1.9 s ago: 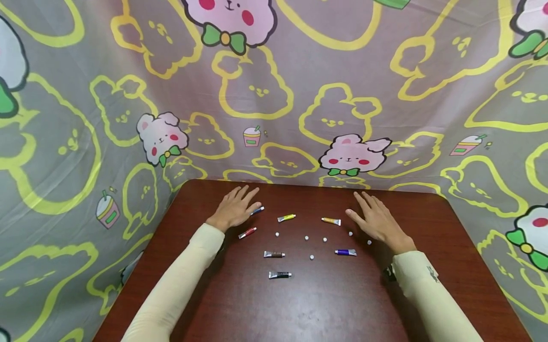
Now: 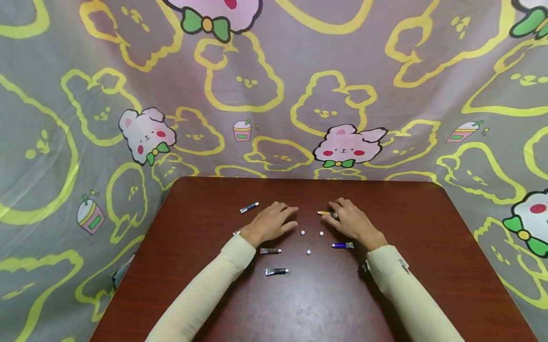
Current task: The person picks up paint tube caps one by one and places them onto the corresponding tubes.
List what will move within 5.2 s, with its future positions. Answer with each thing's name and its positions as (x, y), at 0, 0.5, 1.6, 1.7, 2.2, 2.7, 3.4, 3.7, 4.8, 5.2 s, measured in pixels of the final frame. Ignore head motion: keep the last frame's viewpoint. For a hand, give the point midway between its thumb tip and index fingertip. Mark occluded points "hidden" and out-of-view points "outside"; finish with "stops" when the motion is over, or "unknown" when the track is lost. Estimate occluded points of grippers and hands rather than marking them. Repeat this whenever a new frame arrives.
orange-yellow paint tube: (326, 214) (325, 213) (322, 214) (322, 215) (321, 216) (319, 221) (314, 227) stops
small white cap: (303, 232) (303, 232) hidden hidden (301, 222) (301, 221) (307, 225) stops
left hand: (297, 217) (303, 229) (303, 229) (303, 228) (301, 222) (303, 222) (308, 226) stops
right hand: (327, 211) (324, 215) (324, 215) (323, 216) (323, 217) (321, 222) (315, 228) stops

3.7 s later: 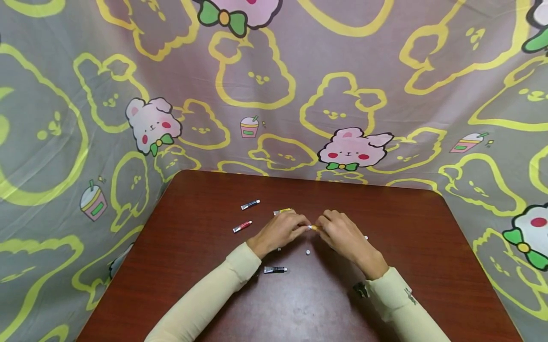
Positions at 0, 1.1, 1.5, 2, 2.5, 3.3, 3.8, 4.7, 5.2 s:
left hand: (309, 228) (310, 227) (310, 225) (309, 226) (309, 227) (309, 226) (308, 222) (306, 223) (299, 219)

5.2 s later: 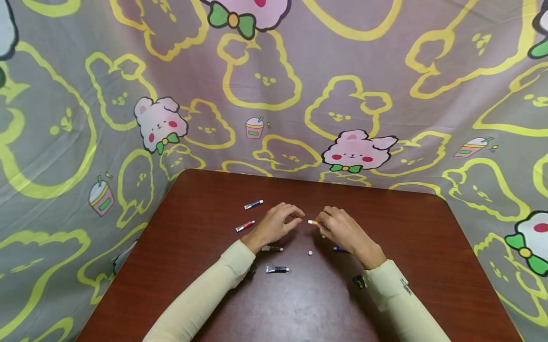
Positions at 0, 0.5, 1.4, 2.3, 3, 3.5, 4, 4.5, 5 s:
red paint tube: (245, 226) (245, 226) hidden (248, 222) (249, 223) (252, 223) (262, 224) (279, 229) (299, 234)
left hand: (303, 219) (296, 218) (266, 218) (252, 222) (249, 224) (253, 224) (261, 226) (280, 232) (300, 238)
right hand: (319, 224) (318, 223) (314, 223) (319, 225) (324, 234) (322, 233) (324, 233) (322, 234) (315, 239)

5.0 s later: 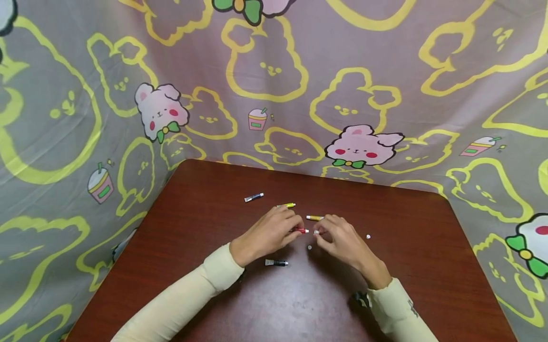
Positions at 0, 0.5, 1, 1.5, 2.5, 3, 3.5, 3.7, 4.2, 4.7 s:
left hand: (301, 233) (305, 234) (305, 234) (306, 232) (310, 231) (310, 232) (312, 232) (312, 233) (313, 235) (305, 232)

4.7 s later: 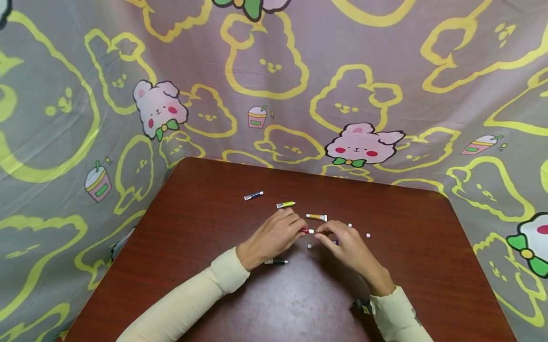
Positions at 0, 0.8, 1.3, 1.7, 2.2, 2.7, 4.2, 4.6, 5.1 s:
red paint tube: (305, 231) (273, 218) (258, 214) (254, 214) (253, 215) hidden (245, 217) stops
purple paint tube: hidden (343, 244) (343, 244) (343, 244) (343, 244) (343, 244) (336, 237) (330, 233) (326, 231)
small white cap: (311, 231) (279, 217) (263, 214) (259, 214) (258, 215) hidden hidden hidden (257, 214)
small white cap: hidden hidden (275, 221) (275, 221) (275, 221) (275, 221) hidden hidden (299, 224)
left hand: (305, 231) (273, 219) (258, 216) (253, 216) (252, 217) (263, 216) (280, 218) (289, 220) (300, 226)
right hand: (317, 236) (341, 234) (356, 235) (365, 237) (370, 240) (360, 243) (337, 239) (330, 235) (327, 234)

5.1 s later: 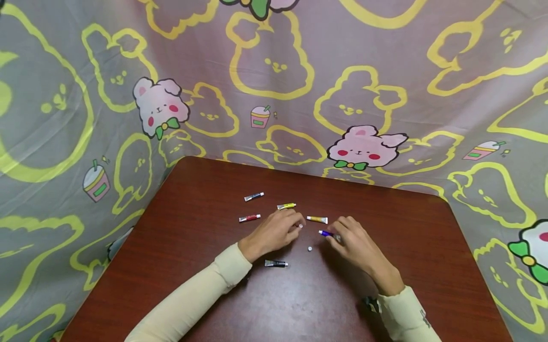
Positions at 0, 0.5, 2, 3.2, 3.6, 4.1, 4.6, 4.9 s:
small white cap: (301, 226) (304, 231) (309, 234) (309, 233) (310, 233) (311, 233) (311, 233) hidden
left hand: (302, 228) (306, 232) (310, 236) stops
right hand: (329, 236) (326, 236) (318, 238) stops

